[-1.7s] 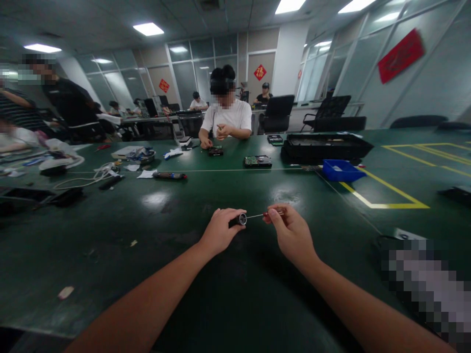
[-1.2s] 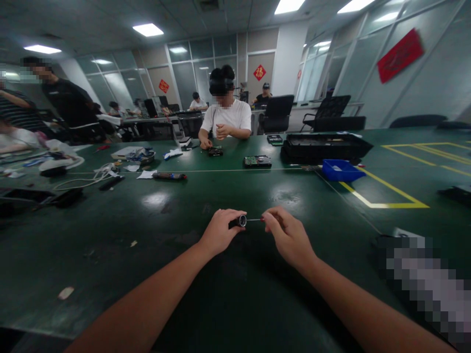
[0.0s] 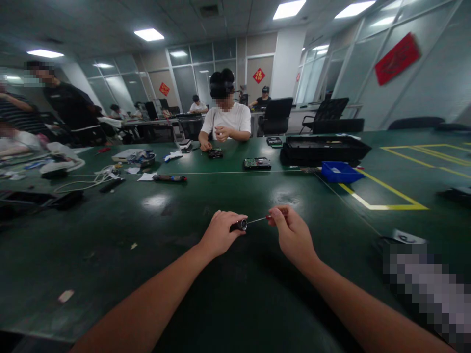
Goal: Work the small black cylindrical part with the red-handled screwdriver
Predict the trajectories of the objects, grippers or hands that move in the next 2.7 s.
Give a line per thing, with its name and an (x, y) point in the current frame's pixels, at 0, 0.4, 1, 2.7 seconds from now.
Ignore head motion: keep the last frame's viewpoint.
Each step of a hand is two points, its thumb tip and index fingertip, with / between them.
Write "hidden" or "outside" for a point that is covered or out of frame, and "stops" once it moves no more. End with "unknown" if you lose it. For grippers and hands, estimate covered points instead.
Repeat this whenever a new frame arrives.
small black cylindrical part: (239, 226) (238, 223) (233, 214) (92, 216)
small round metal end cap: hidden (247, 228) (256, 234) hidden
left hand: (244, 231)/(249, 217) (243, 228)/(247, 212) (245, 214)/(241, 210) (96, 208)/(97, 207)

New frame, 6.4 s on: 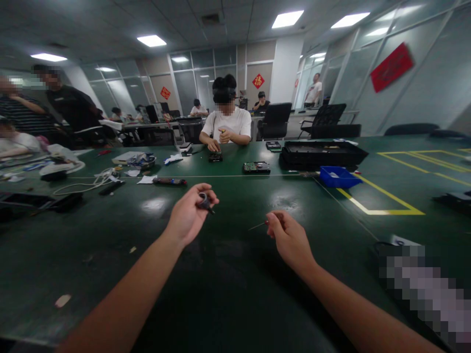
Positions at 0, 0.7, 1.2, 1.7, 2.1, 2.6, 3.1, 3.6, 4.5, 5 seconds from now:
small black cylindrical part: (204, 202) (234, 224) (234, 222) (235, 224) (237, 226) (238, 225) (238, 225) (238, 225) (236, 224) (238, 228)
red-handled screwdriver: (268, 223) (267, 224) (262, 221) (262, 221) (262, 224) (263, 226) (264, 226) (265, 222) (272, 218) (278, 214)
left hand: (205, 200)/(209, 190) (234, 229)/(241, 217) (239, 228)/(242, 216) (240, 229)/(244, 216) (242, 232)/(246, 218) (242, 232)/(246, 218) (242, 232)/(246, 217) (243, 232)/(246, 218) (241, 230)/(243, 218) (249, 230)/(245, 225)
right hand: (270, 214)/(267, 220) (269, 215)/(267, 219) (266, 218)/(263, 216) (265, 219)/(264, 220) (263, 223)/(262, 221) (266, 221)/(259, 221) (267, 219)/(261, 220) (270, 217)/(268, 213) (279, 209)/(274, 214) (286, 210)/(280, 208)

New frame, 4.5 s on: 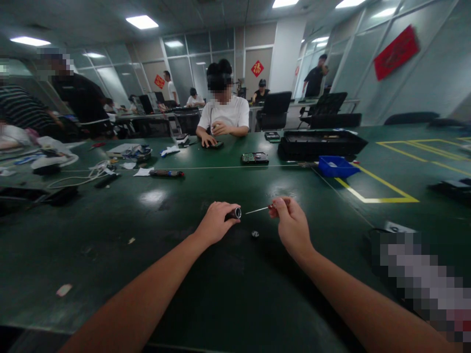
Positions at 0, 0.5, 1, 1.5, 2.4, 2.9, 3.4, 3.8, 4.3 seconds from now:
small black cylindrical part: (234, 214) (235, 218) (217, 215) (200, 213) hidden hidden (58, 221) (155, 197) (233, 214)
left hand: (239, 219)/(241, 208) (247, 219)/(243, 215) (258, 238)/(259, 231) (205, 201)/(210, 202) unknown

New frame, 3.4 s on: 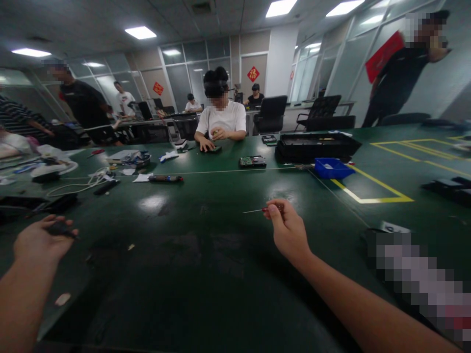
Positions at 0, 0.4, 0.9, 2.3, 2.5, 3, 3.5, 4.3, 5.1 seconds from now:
small black cylindrical part: (59, 229) (154, 203) (232, 218) stops
red-handled screwdriver: (266, 210) (267, 210) (266, 210) (261, 215) (262, 212) (260, 213) (252, 228) (243, 246) (249, 226)
left hand: (60, 225)/(59, 220) (156, 198)/(157, 187) (235, 223)/(240, 205) (239, 225)/(241, 211) stops
right hand: (271, 206)/(267, 205) (272, 205)/(268, 204) (269, 206)/(267, 206) (268, 209)/(263, 210) (268, 208)/(264, 207) (266, 210)/(261, 209) (249, 237)/(242, 225) (242, 261)/(233, 247) (250, 231)/(243, 222)

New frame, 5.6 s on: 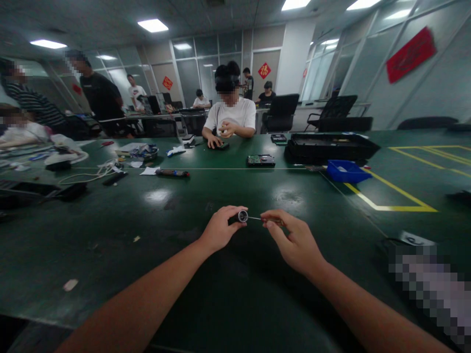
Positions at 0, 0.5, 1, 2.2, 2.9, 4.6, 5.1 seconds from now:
small black cylindrical part: (239, 217) (239, 218) (239, 218) (238, 214) (244, 212) (51, 223) (78, 213)
red-handled screwdriver: (265, 221) (266, 220) (268, 218) (275, 216) (276, 216) (270, 220) (271, 220)
left hand: (245, 224)/(248, 210) (246, 224)/(249, 210) (246, 224)/(249, 210) (243, 220)/(246, 208) (251, 215)/(254, 213) (58, 217)/(56, 210) unknown
right hand: (267, 221)/(261, 218) (270, 215)/(262, 215) (271, 215)/(268, 207) (279, 204)/(275, 211) (282, 205)/(277, 213) (275, 207)/(272, 217) (275, 207)/(271, 217)

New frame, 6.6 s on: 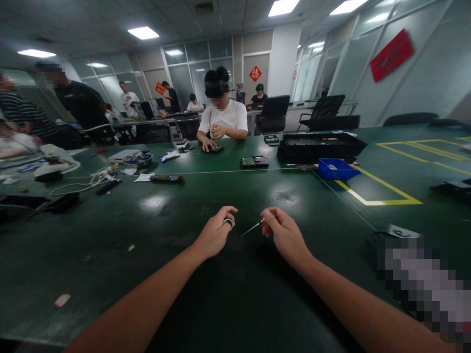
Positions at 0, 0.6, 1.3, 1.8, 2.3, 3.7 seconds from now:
left hand: (229, 224)/(237, 213) (229, 223)/(236, 209) (228, 221)/(235, 208) (231, 222)/(234, 212) (235, 223)/(238, 210) (238, 226)/(241, 213)
right hand: (263, 210)/(261, 219) (263, 210)/(261, 219) (264, 208)/(262, 218) (259, 213)/(258, 217) (264, 211)/(261, 209) (263, 215)/(259, 214)

